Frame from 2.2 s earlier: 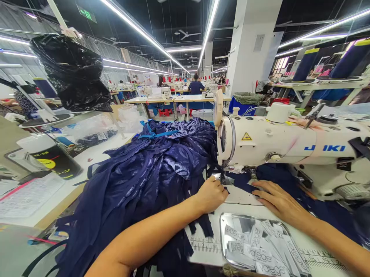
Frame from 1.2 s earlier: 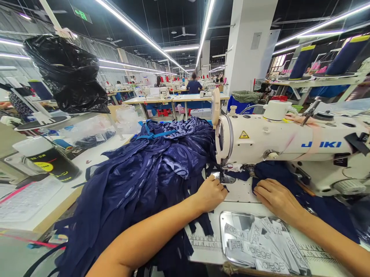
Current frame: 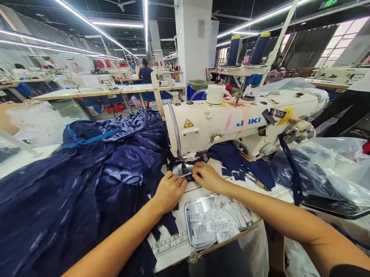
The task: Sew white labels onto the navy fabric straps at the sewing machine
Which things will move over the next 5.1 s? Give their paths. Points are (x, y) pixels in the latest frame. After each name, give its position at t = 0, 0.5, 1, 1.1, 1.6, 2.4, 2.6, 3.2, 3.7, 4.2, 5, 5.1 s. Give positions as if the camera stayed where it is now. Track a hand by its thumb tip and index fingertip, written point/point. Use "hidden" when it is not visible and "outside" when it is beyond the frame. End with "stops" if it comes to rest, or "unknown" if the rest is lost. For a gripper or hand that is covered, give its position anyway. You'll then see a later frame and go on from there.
white brand label: (186, 175) (186, 175) (186, 174) (187, 175) (184, 175) (177, 168) (178, 167) (178, 166) (178, 166) (180, 165) hidden hidden
navy fabric strap: (175, 205) (177, 204) (177, 204) (177, 204) (178, 199) (179, 196) (180, 195) (186, 186) (186, 184) (187, 183) (183, 169) (183, 170)
left hand: (185, 181)/(184, 183) (186, 181)/(188, 180) (186, 181)/(187, 183) (186, 182)/(186, 184) (179, 190)/(181, 191) (182, 185)/(185, 187) (184, 183)/(187, 185) (186, 180)/(188, 182) (186, 178)/(189, 179) (186, 176)/(189, 176) (182, 176)/(184, 174) (183, 175)/(184, 175)
right hand: (193, 175)/(195, 179) (193, 175)/(196, 179) (192, 175)/(192, 181) (192, 177)/(190, 181) (195, 182)/(189, 181) (194, 177)/(187, 176) (196, 176)/(187, 174) (197, 170)/(187, 170) (195, 167)/(186, 168) (195, 166)/(185, 166) (190, 176)/(185, 172) (191, 175)/(185, 172)

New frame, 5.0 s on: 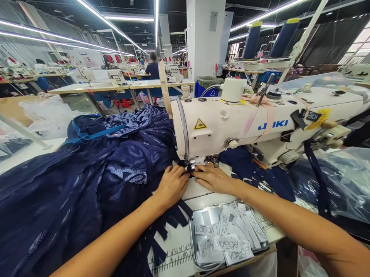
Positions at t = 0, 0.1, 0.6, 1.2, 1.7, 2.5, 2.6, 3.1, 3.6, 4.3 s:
navy fabric strap: (189, 172) (189, 173) (188, 172) (185, 170) (185, 167) (180, 167) (180, 166) (179, 165) (176, 161) (180, 164)
left hand: (187, 180)/(189, 177) (188, 179)/(190, 179) (183, 182)/(191, 180) (178, 185)/(191, 179) (177, 179)/(188, 174) (179, 174)/(182, 171) (178, 173)/(181, 172) (178, 171)/(181, 171) (177, 163)/(181, 164) (178, 170)/(184, 167)
right hand: (196, 181)/(191, 175) (197, 179)/(191, 175) (201, 178)/(194, 178) (199, 180)/(193, 177) (198, 180)/(191, 172) (207, 181)/(206, 182) (207, 178)/(206, 181) (203, 179)/(202, 182) (205, 175)/(202, 178) (205, 179)/(202, 182)

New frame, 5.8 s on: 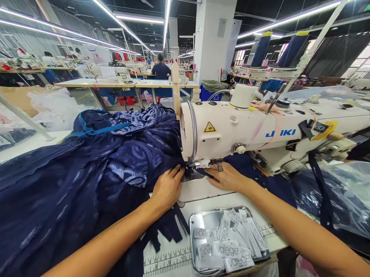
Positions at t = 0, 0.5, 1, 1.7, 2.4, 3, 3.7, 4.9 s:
white brand label: hidden hidden hidden (218, 218) (212, 199) (196, 201) (196, 197) (191, 186)
navy fabric strap: hidden hidden (186, 202) (202, 196) (194, 195) (191, 196) (191, 193) (193, 189)
left hand: (176, 179)/(183, 169) (162, 207)/(161, 214) (177, 194)/(186, 196) (199, 187)/(199, 190) (206, 201)/(201, 198) (205, 200)/(200, 207) (201, 200)/(199, 202) (189, 191)/(187, 196)
right hand: (208, 177)/(206, 172) (189, 193)/(183, 181) (169, 172)/(169, 180) (221, 216)/(219, 215) (215, 199)/(209, 198) (206, 184)/(203, 187) (197, 193)/(201, 197) (215, 188)/(214, 184)

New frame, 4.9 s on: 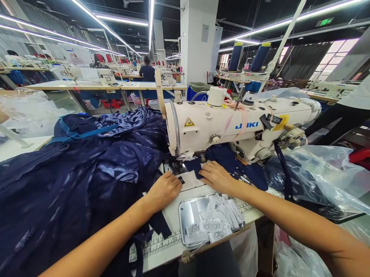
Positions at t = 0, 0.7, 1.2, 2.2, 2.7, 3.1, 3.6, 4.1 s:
navy fabric strap: (182, 182) (179, 179) (181, 179) (183, 177) (186, 175) (185, 173) (184, 170) (184, 168)
small navy fabric piece: (193, 165) (183, 178) (184, 179) hidden hidden hidden hidden hidden
left hand: (178, 184)/(176, 188) (178, 184)/(177, 184) (179, 183)/(180, 183) (181, 185)/(183, 186) (183, 182)/(185, 181) (183, 181)/(185, 181) (184, 178)/(186, 178) (182, 180)/(188, 172)
right hand: (201, 180)/(201, 176) (186, 176)/(187, 180) (186, 176)/(188, 181) (192, 175)/(184, 173) (192, 172)/(183, 171) (193, 170)/(184, 170) (192, 167)/(184, 167) (191, 167)/(183, 165)

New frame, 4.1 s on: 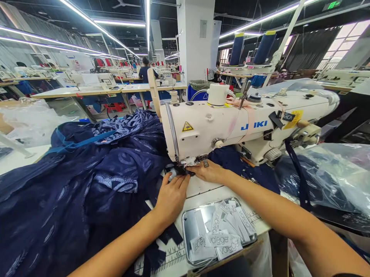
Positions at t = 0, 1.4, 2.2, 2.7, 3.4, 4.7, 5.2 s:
navy fabric strap: (186, 172) (180, 173) (177, 169) (170, 169) (173, 166) hidden hidden
navy fabric strap: hidden hidden hidden hidden hidden (178, 206) (185, 193)
left hand: (184, 187)/(191, 177) (173, 190)/(185, 181) (172, 182)/(182, 175) (172, 177)/(174, 168) (174, 174)/(176, 172) (167, 197)/(174, 195) (177, 189)/(176, 193)
right hand: (194, 171)/(185, 169) (193, 181)/(186, 180) (189, 183)/(185, 174) (191, 183)/(192, 173) (198, 179)/(197, 181) (198, 173)/(195, 170) unknown

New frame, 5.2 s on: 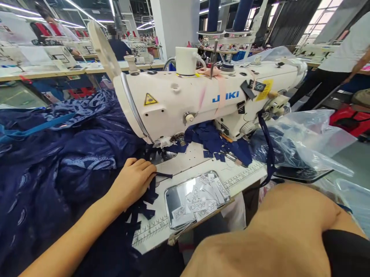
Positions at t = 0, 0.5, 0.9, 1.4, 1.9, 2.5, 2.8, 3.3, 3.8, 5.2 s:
white brand label: hidden hidden hidden (172, 175) (168, 171) (189, 152) (172, 171) (152, 170) (152, 169) (160, 165)
navy fabric strap: (164, 175) (170, 169) (163, 168) hidden hidden (168, 175) (150, 169) (144, 178) (147, 170) (162, 170)
left hand: (155, 172)/(155, 176) (164, 166)/(165, 166) (161, 171)/(163, 171) (162, 165)/(177, 176) (166, 172)/(167, 170) (166, 175)/(167, 177) (155, 165)/(156, 166) (155, 164)/(156, 170) (157, 167)/(156, 170) (160, 173)/(158, 178)

